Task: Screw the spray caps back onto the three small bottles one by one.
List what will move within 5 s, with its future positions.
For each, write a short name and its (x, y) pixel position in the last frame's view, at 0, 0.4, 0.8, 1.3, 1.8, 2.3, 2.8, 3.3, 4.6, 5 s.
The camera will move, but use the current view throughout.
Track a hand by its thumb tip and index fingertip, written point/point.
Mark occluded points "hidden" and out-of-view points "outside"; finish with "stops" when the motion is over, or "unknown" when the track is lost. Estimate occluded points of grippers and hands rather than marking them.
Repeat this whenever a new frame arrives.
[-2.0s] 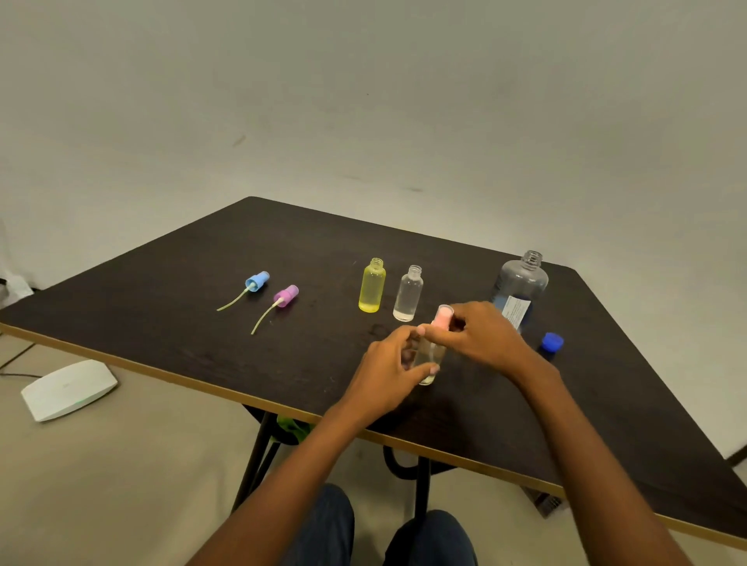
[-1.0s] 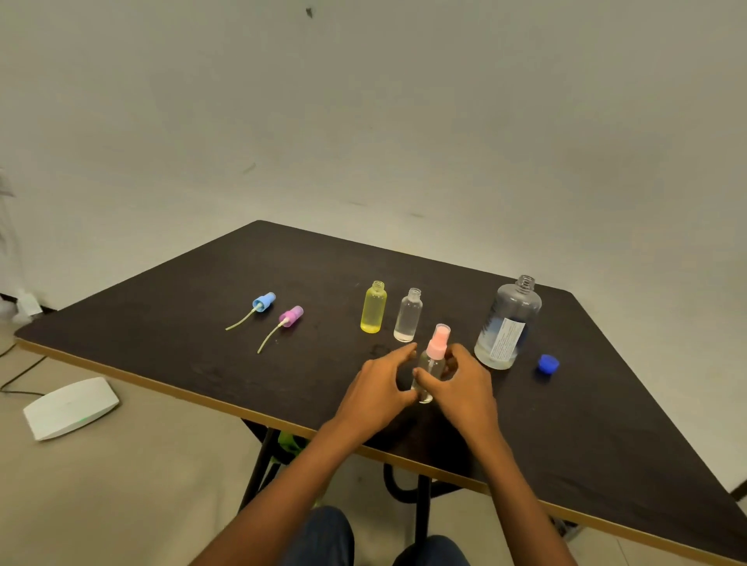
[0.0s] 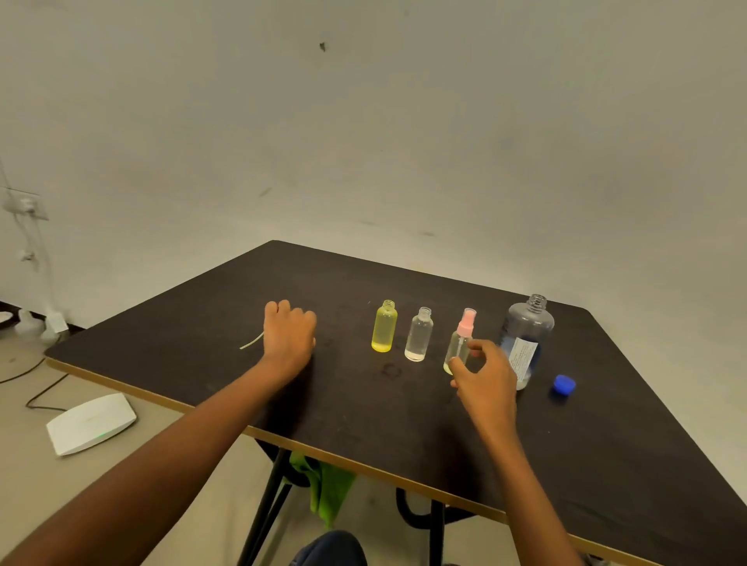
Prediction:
purple spray cap: (346, 324) (385, 315) (462, 306) (473, 257) (443, 269) (430, 304) (422, 357) (416, 353) stops
small clear bottle: (418, 336) (418, 336) (418, 336) (418, 332) (417, 329) (414, 356) (408, 397) stops
left hand: (311, 324)/(303, 328) (388, 319)/(380, 293) (456, 335)/(442, 274) (437, 329)/(421, 262) (435, 326)/(414, 258) (436, 344)/(412, 264) (425, 384)/(395, 308) (424, 394)/(411, 355) stops
right hand: (451, 355)/(462, 340) (438, 361)/(438, 347) (451, 305)/(466, 287) (463, 256)/(485, 240) (429, 273)/(445, 254) (416, 315)/(427, 287) (412, 369)/(426, 327) (412, 356)/(428, 319) (411, 362)/(429, 331) (407, 364)/(434, 319)

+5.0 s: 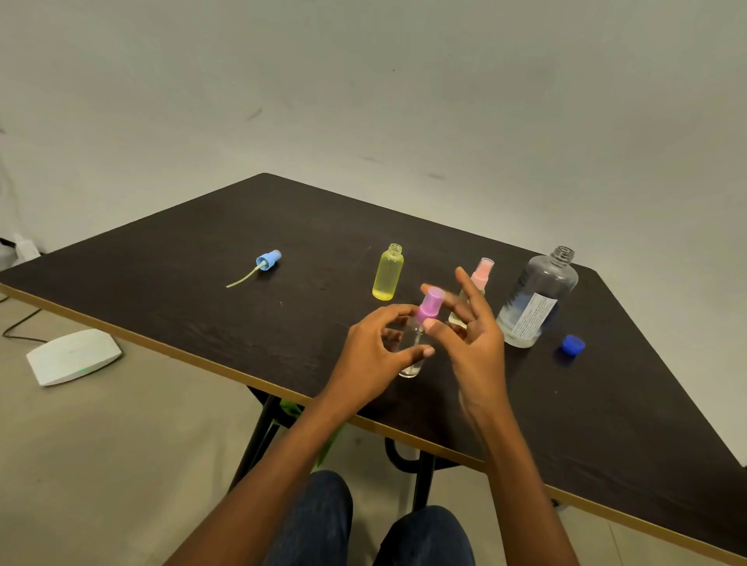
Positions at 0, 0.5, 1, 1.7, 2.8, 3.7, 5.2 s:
purple spray cap: (431, 303) (430, 302) (429, 299) (430, 302) (429, 301) (428, 302) (437, 257)
small clear bottle: (413, 347) (413, 346) (412, 344) (413, 345) (414, 346) (410, 345) (434, 288)
left hand: (431, 349)/(422, 304) (428, 346)/(423, 305) (428, 344)/(421, 302) (431, 350)/(419, 306) (431, 349)/(420, 311) (429, 347)/(419, 312) (437, 295)/(424, 270)
right hand: (419, 315)/(454, 265) (408, 312)/(448, 268) (410, 311)/(442, 276) (418, 319)/(437, 283) (409, 300)/(423, 325) (405, 299)/(423, 330) (453, 309)/(464, 307)

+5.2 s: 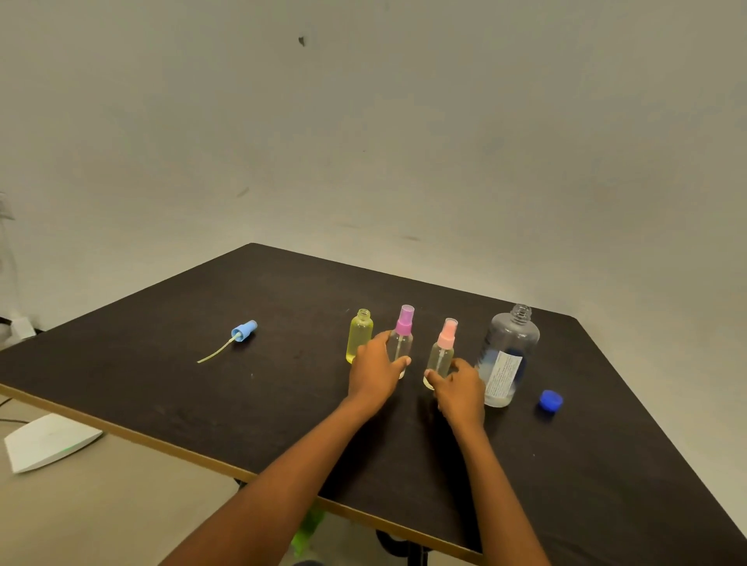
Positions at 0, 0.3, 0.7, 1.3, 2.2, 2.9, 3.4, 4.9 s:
light blue spray cap: (243, 331) (243, 331) (243, 331) (272, 330) (402, 359) (396, 363) (413, 371) (378, 374)
small yellow bottle: (360, 335) (360, 335) (360, 335) (360, 335) (360, 335) (360, 341) (369, 400) (374, 416)
left hand: (409, 357)/(395, 332) (408, 363)/(395, 336) (367, 362)/(363, 339) (277, 331)/(270, 325) (369, 337)/(348, 295) (367, 345)/(357, 326) (376, 407)/(373, 374) (383, 425)/(372, 372)
right hand: (426, 369)/(438, 367) (429, 366)/(442, 362) (427, 362)/(459, 353) (412, 361)/(415, 359) (399, 356)/(408, 337) (391, 357)/(401, 337) (414, 354)/(413, 347) (379, 371)/(385, 351)

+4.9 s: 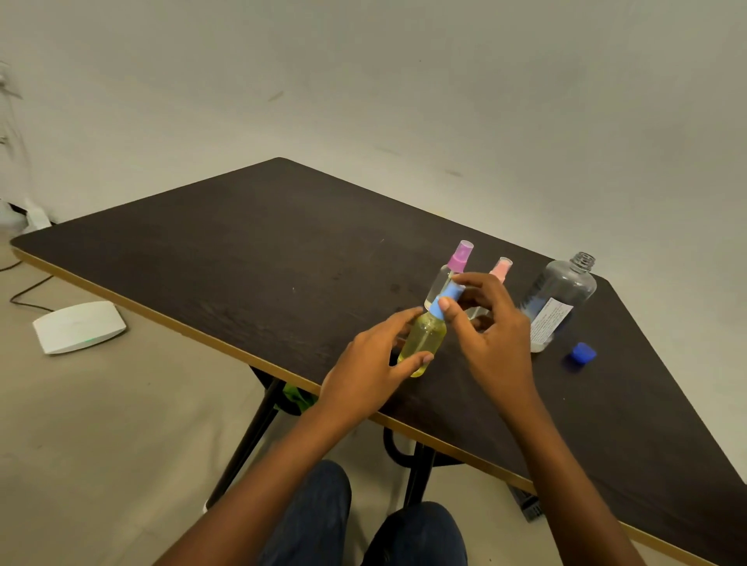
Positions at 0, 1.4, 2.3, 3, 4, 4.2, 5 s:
right hand: (442, 298)/(451, 279) (427, 304)/(455, 259) (415, 309)/(453, 263) (421, 311)/(459, 266) (415, 310)/(458, 268) (427, 313)/(461, 268) (426, 311)/(463, 278)

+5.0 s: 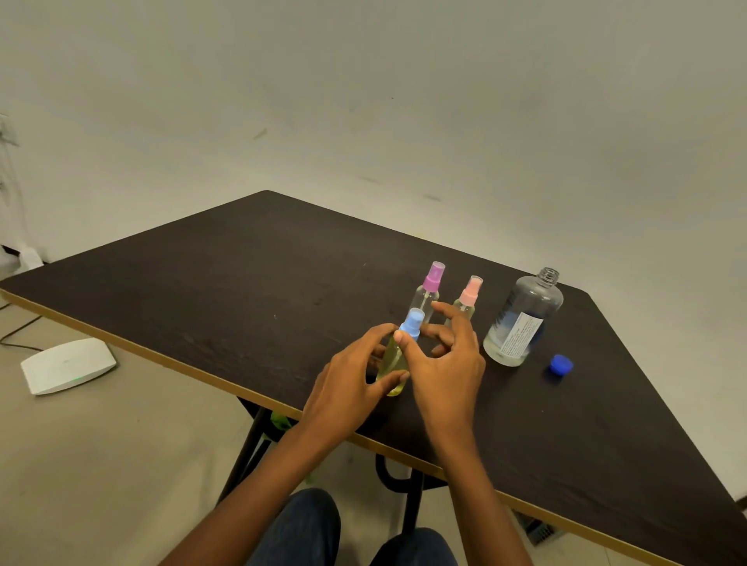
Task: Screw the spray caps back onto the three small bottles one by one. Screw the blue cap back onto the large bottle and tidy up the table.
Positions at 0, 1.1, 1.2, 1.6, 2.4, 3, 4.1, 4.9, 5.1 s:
light blue spray cap: (411, 324) (412, 323) (412, 324) (415, 320) (411, 321) (387, 298) (389, 265) stops
small yellow bottle: (393, 364) (392, 370) (392, 371) (395, 364) (390, 369) (376, 334) (382, 297) stops
left hand: (404, 370)/(399, 317) (400, 363)/(398, 337) (401, 364)/(399, 336) (414, 368)/(405, 332) (397, 362)/(394, 339) (393, 342)/(378, 318) (389, 306)/(382, 268) (557, 347)/(514, 294) (565, 339)/(499, 293)
right hand: (398, 330)/(431, 297) (403, 312)/(407, 329) (402, 313)/(406, 330) (394, 314)/(405, 336) (406, 314)/(405, 334) (463, 316)/(472, 318) (449, 327)/(469, 305) (578, 354)/(587, 341) (576, 366)/(583, 348)

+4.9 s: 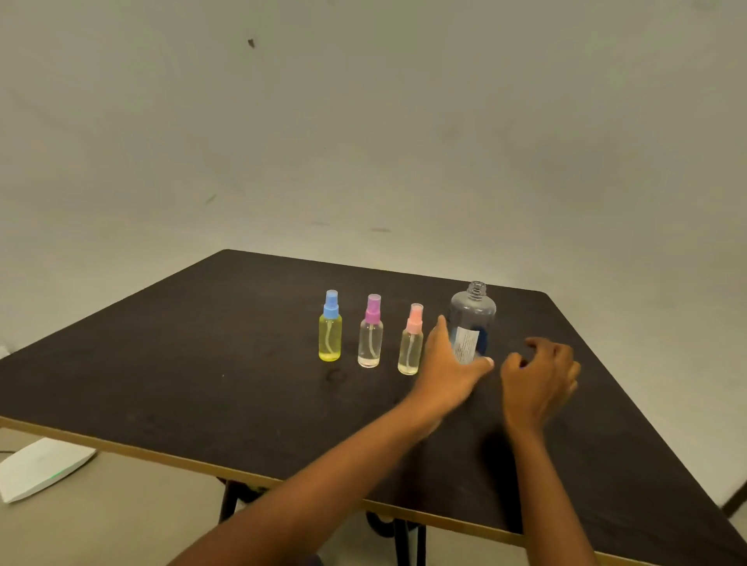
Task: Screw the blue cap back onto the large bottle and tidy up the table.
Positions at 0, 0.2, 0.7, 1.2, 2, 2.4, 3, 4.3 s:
large clear labelled bottle: (470, 329) (470, 329) (481, 322) (426, 377) (408, 394) stops
dark blue screw cap: (513, 372) (513, 372) (527, 367) (528, 369) (404, 328) (403, 336) (401, 335) (406, 331)
left hand: (489, 359)/(446, 313) (502, 348)/(437, 314) (510, 330)/(461, 297) (452, 386)/(418, 336) (431, 417)/(392, 340) (434, 417)/(406, 346) (432, 417)/(410, 354) (432, 419)/(407, 355)
right hand: (522, 359)/(529, 345) (527, 371)/(532, 352) (519, 368)/(535, 352) (520, 368)/(527, 360) (414, 325)/(412, 306) (408, 337)/(404, 315) (401, 321)/(401, 289) (390, 327)/(413, 321)

